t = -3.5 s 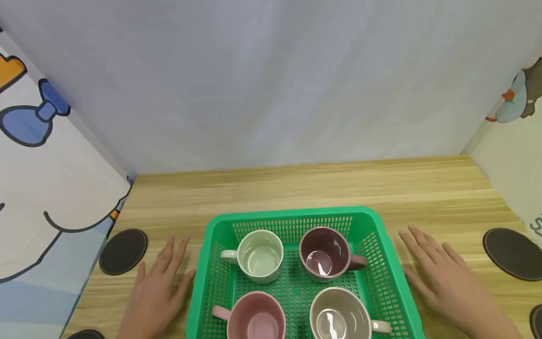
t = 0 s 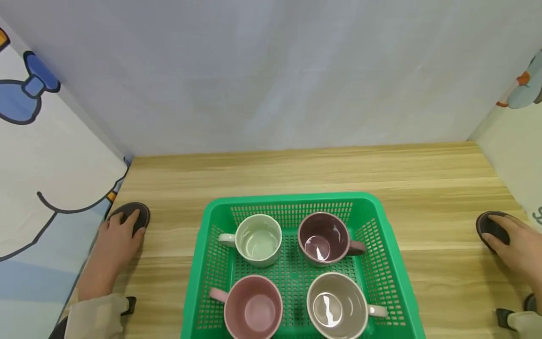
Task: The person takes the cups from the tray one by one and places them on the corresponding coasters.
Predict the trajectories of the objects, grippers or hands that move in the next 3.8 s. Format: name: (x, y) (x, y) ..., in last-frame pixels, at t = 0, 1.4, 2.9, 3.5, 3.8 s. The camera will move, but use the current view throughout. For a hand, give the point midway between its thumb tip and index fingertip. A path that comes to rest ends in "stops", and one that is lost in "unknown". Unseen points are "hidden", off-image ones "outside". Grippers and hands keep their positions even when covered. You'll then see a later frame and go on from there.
round black coaster: (129, 219) (156, 206) (214, 184) (228, 178) hidden
round black coaster: (498, 232) (445, 208) (388, 184) (371, 179) hidden
left hand: (145, 217) (170, 206) (223, 186) (237, 181) unknown
right hand: (473, 216) (420, 206) (368, 187) (353, 183) unknown

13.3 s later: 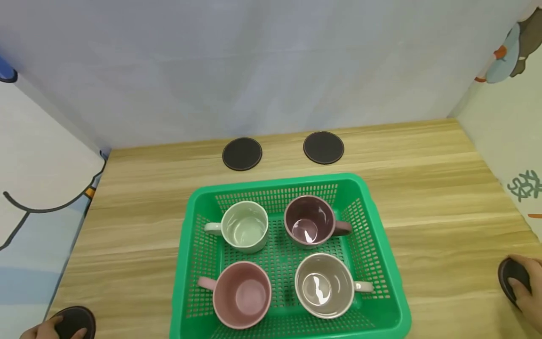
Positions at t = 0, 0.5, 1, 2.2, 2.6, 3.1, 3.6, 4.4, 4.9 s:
round black coaster: hidden hidden (88, 300) (116, 261) (122, 251) (131, 234) (140, 219) (137, 218) (137, 215)
round black coaster: (517, 282) (515, 278) (507, 268) (468, 228) (458, 216) (445, 201) (437, 192) (440, 191) (441, 190)
right hand: (498, 257) (494, 250) (483, 246) (445, 216) (436, 207) (425, 195) (417, 185) (431, 188) (433, 191)

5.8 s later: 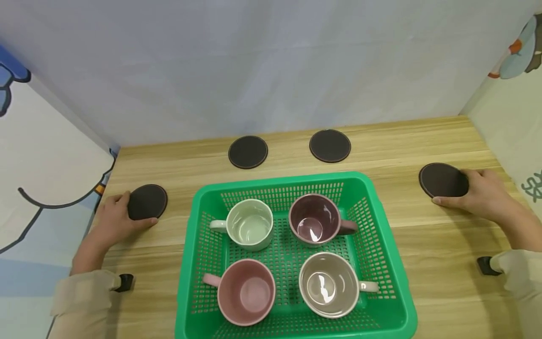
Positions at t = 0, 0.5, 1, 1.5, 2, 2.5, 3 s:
round black coaster: (146, 204) (151, 194) (158, 186) (162, 181) (172, 172) (172, 166) hidden
round black coaster: (444, 184) (436, 176) (422, 167) (416, 162) (407, 154) (407, 150) hidden
left hand: (145, 202) (148, 198) (155, 189) (160, 184) (169, 175) (169, 169) unknown
right hand: (437, 184) (430, 178) (417, 169) (410, 164) (403, 157) (402, 154) unknown

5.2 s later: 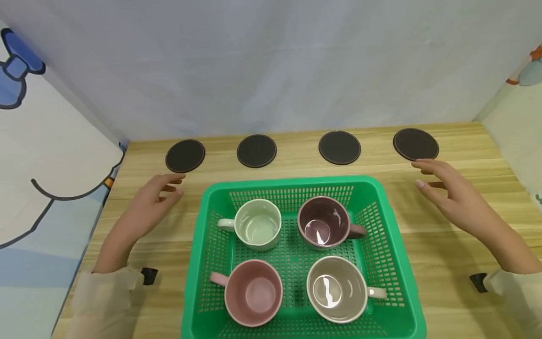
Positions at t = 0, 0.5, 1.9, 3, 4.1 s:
dark purple cup: (324, 222) (324, 222) (324, 222) (311, 221) (315, 218)
left hand: (187, 182) (201, 194) (204, 210) stops
right hand: (401, 174) (390, 190) (340, 228) (332, 221) (334, 214)

